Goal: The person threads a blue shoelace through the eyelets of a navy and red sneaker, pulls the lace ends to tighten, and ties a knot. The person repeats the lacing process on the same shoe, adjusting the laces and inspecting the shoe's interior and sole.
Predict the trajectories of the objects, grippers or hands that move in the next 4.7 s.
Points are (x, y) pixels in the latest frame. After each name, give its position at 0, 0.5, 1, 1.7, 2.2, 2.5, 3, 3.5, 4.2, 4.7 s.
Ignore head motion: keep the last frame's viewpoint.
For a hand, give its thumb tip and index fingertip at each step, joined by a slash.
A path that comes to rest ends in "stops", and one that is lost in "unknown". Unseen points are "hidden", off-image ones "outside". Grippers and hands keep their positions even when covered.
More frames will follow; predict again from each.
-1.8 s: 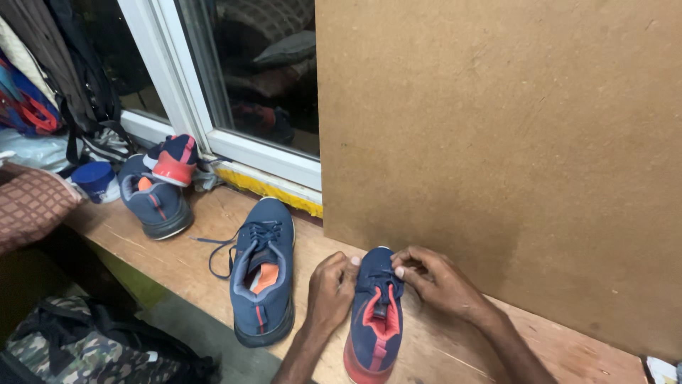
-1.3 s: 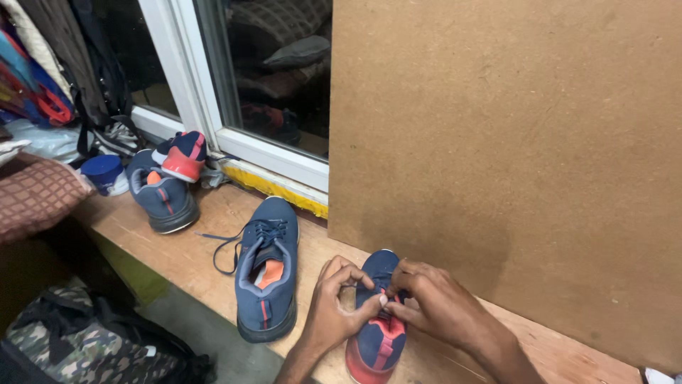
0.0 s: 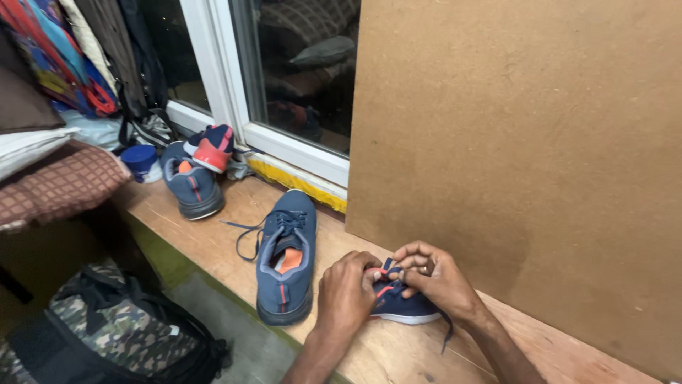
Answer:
navy and red sneaker: (392, 299) (391, 301) (393, 299) (398, 290) (397, 281) (396, 275) (397, 296) (405, 299) (396, 305) (394, 307)
blue shoelace: (393, 276) (447, 343) (392, 290) (406, 303) (398, 289) (440, 349) (399, 299) (405, 293) (397, 296) (392, 299)
left hand: (370, 273)/(375, 267) (369, 269)/(371, 267) (374, 269)/(376, 267) (374, 281)/(388, 263) (375, 275)/(381, 261) (367, 268)/(377, 255) (373, 254)/(389, 251) (389, 268)/(390, 262) (379, 270)/(387, 267) (389, 280)/(381, 265)
right hand: (402, 273)/(396, 262) (385, 294)/(384, 282) (393, 271)/(391, 275) (410, 279)/(412, 274) (381, 301)/(397, 290) (390, 283)/(390, 280) (401, 303)/(403, 301) (415, 269)/(410, 271) (406, 272)/(399, 277) (400, 292)/(388, 262)

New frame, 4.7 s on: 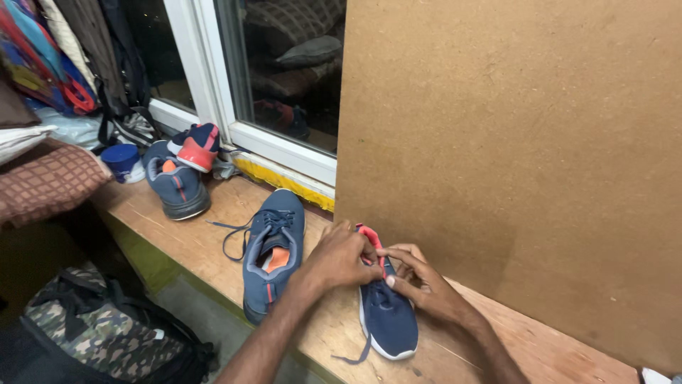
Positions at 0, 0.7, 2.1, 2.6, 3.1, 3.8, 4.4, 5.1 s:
left hand: (378, 275)/(371, 261) (359, 241)/(355, 246) (359, 267)/(368, 253) (353, 265)/(367, 254) (360, 269)/(370, 255) (364, 270)/(369, 259) (353, 268)/(370, 260) (352, 270)/(368, 260)
right hand: (389, 287)/(378, 257) (387, 301)/(384, 257) (384, 273)/(374, 256) (380, 269)/(379, 267) (390, 257)/(379, 255) (381, 267)/(381, 253) (378, 270)/(377, 262) (396, 253)/(390, 254)

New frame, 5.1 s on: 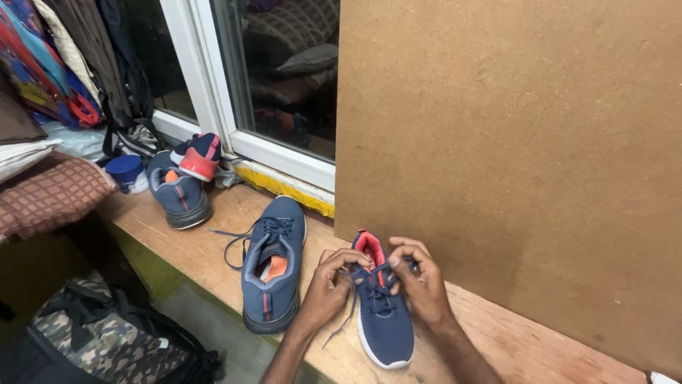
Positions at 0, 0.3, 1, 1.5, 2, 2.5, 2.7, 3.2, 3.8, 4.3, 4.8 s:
left hand: (351, 276)/(367, 266) (348, 262)/(366, 251) (365, 279)/(368, 264) (365, 277)/(368, 265) (370, 291)/(369, 273) (364, 282)/(358, 279) (366, 279)/(356, 279) (392, 291)/(386, 282) (370, 262)/(375, 267) (386, 273)/(370, 273) (388, 264)/(375, 264)
right hand: (394, 259)/(388, 260) (418, 249)/(415, 247) (419, 251)/(424, 253) (385, 274)/(382, 263) (392, 290)/(377, 264) (390, 281)/(390, 266) (396, 272)/(393, 268) (398, 274)/(390, 258) (394, 273)/(386, 259) (399, 269)/(386, 263) (399, 270)/(387, 260)

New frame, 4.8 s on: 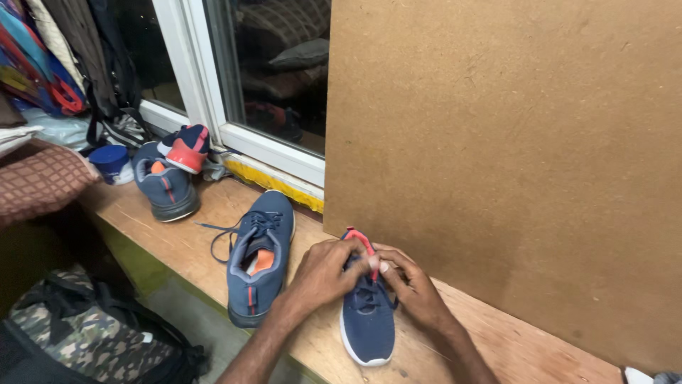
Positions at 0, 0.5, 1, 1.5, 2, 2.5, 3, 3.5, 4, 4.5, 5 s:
blue shoelace: (365, 293) (369, 293) (366, 290) (367, 273) (369, 279) (363, 290) (364, 287) (360, 281) (363, 284) stops
left hand: (373, 261)/(360, 261) (368, 279)/(366, 274) (357, 255)/(359, 262) (367, 274)/(361, 234) (357, 263)/(370, 235) (335, 232)/(338, 222) (363, 281)/(364, 250) (360, 251)/(352, 247) (376, 255)/(379, 230) (354, 261)/(356, 253) (358, 293)/(352, 287)
right hand: (384, 267)/(373, 257) (385, 266)/(372, 263) (387, 264)/(374, 262) (383, 270)/(371, 258) (385, 272)/(371, 261) (385, 275)/(371, 260) (377, 286)/(370, 257) (379, 279)/(371, 259) (375, 276)/(370, 252) (363, 299)/(367, 283) (369, 285)/(373, 281)

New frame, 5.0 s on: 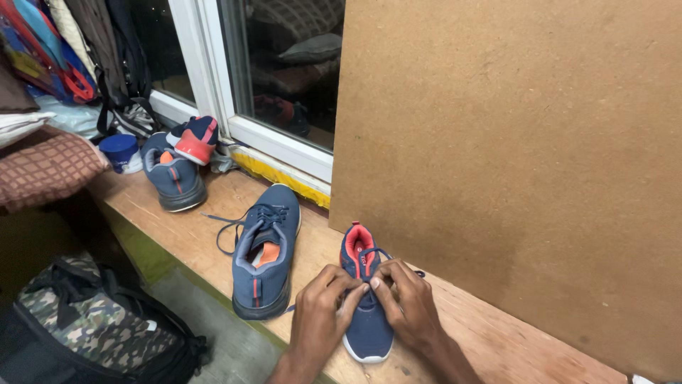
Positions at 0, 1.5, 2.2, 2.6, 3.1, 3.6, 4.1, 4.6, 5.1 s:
blue shoelace: (368, 283) (362, 277) (407, 279) (374, 279) (363, 284) (364, 275) (365, 280) (368, 278) (363, 276)
left hand: (364, 288)/(359, 282) (354, 286)/(344, 267) (356, 285)/(344, 265) (356, 283)/(350, 279) (332, 288)/(342, 277) (362, 324)/(362, 266) (373, 321)/(356, 270) (356, 286)/(344, 279) (342, 267)/(340, 269)
right hand: (375, 281)/(379, 277) (369, 290)/(367, 267) (441, 247)/(440, 245) (387, 269)/(395, 256) (375, 304)/(371, 294) (359, 314)/(366, 307) (381, 280)/(378, 273) (380, 277)/(380, 266) (365, 302)/(363, 281)

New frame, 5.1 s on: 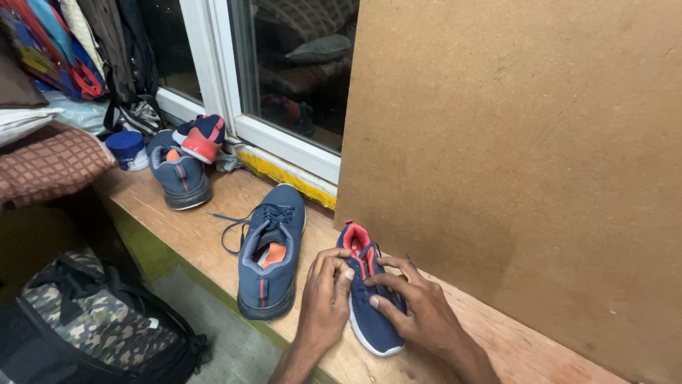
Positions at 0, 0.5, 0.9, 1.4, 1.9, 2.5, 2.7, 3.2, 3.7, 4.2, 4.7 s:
navy and red sneaker: (371, 293) (370, 292) (367, 291) (370, 291) (372, 294) (370, 294) (369, 290) (370, 282) (379, 280) stops
blue shoelace: (371, 277) (369, 281) (361, 279) (326, 263) (378, 287) (369, 288) (368, 285) (375, 284) (385, 277) (389, 276) (402, 271)
left hand: (350, 269)/(348, 270) (359, 282)/(358, 282) (339, 274)/(347, 274) (281, 216)/(266, 197) (365, 267)/(372, 254) (360, 295)/(368, 277) (359, 287)/(368, 270) (366, 276)/(365, 267) (371, 278)/(374, 262) (374, 269)/(372, 266) (393, 278)/(385, 267)
right hand: (373, 304)/(371, 283) (376, 296)/(376, 273) (381, 295)/(378, 278) (386, 294)/(381, 280) (392, 286)/(387, 274) (382, 297)/(380, 281) (369, 307)/(369, 288) (378, 300)/(382, 285) (400, 282)/(400, 277) (406, 270)/(403, 261) (401, 270)/(404, 254)

